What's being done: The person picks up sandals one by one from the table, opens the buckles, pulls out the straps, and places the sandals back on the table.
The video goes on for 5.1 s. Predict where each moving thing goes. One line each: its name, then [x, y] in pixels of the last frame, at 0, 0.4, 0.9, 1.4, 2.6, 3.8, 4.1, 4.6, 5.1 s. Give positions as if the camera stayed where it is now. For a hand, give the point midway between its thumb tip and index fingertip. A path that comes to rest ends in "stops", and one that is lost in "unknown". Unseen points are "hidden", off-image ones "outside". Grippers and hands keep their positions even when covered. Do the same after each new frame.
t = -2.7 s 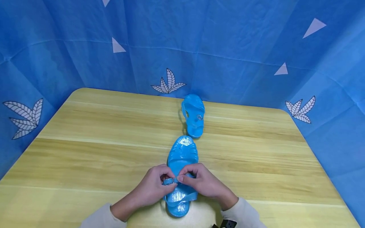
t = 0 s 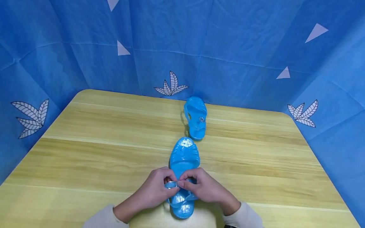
right hand: [179, 184] [181, 184] [181, 184] [181, 182] [180, 184] [181, 183] [181, 184] [184, 182] [189, 179]

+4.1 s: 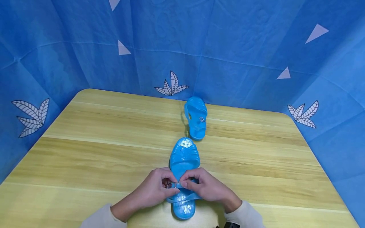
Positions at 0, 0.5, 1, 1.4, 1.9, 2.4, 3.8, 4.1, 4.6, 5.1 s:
blue plastic sandal: [184, 178] [184, 178] [184, 178] [185, 178] [184, 178] [183, 178] [186, 181] [195, 184] [212, 178] [221, 157]
left hand: [181, 188] [181, 188] [181, 188] [182, 186] [182, 184] [182, 184] [181, 186] [190, 190] [207, 180] [216, 157]
right hand: [181, 184] [184, 183] [189, 179] [193, 169] [193, 164] [192, 163] [200, 182] [208, 188] [228, 180] [237, 160]

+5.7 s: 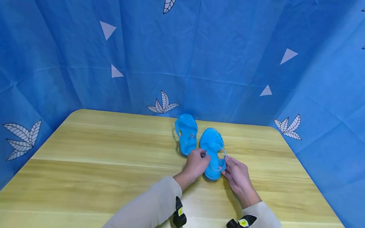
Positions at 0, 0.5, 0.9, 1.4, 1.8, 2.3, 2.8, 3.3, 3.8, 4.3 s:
blue plastic sandal: [212, 153] [210, 146] [209, 142] [209, 142] stops
left hand: [208, 152] [207, 144] [206, 140] stops
right hand: [226, 156] [223, 148] [222, 143] [222, 143] [223, 143] [222, 143] [221, 141] [221, 142] [220, 140] [218, 140]

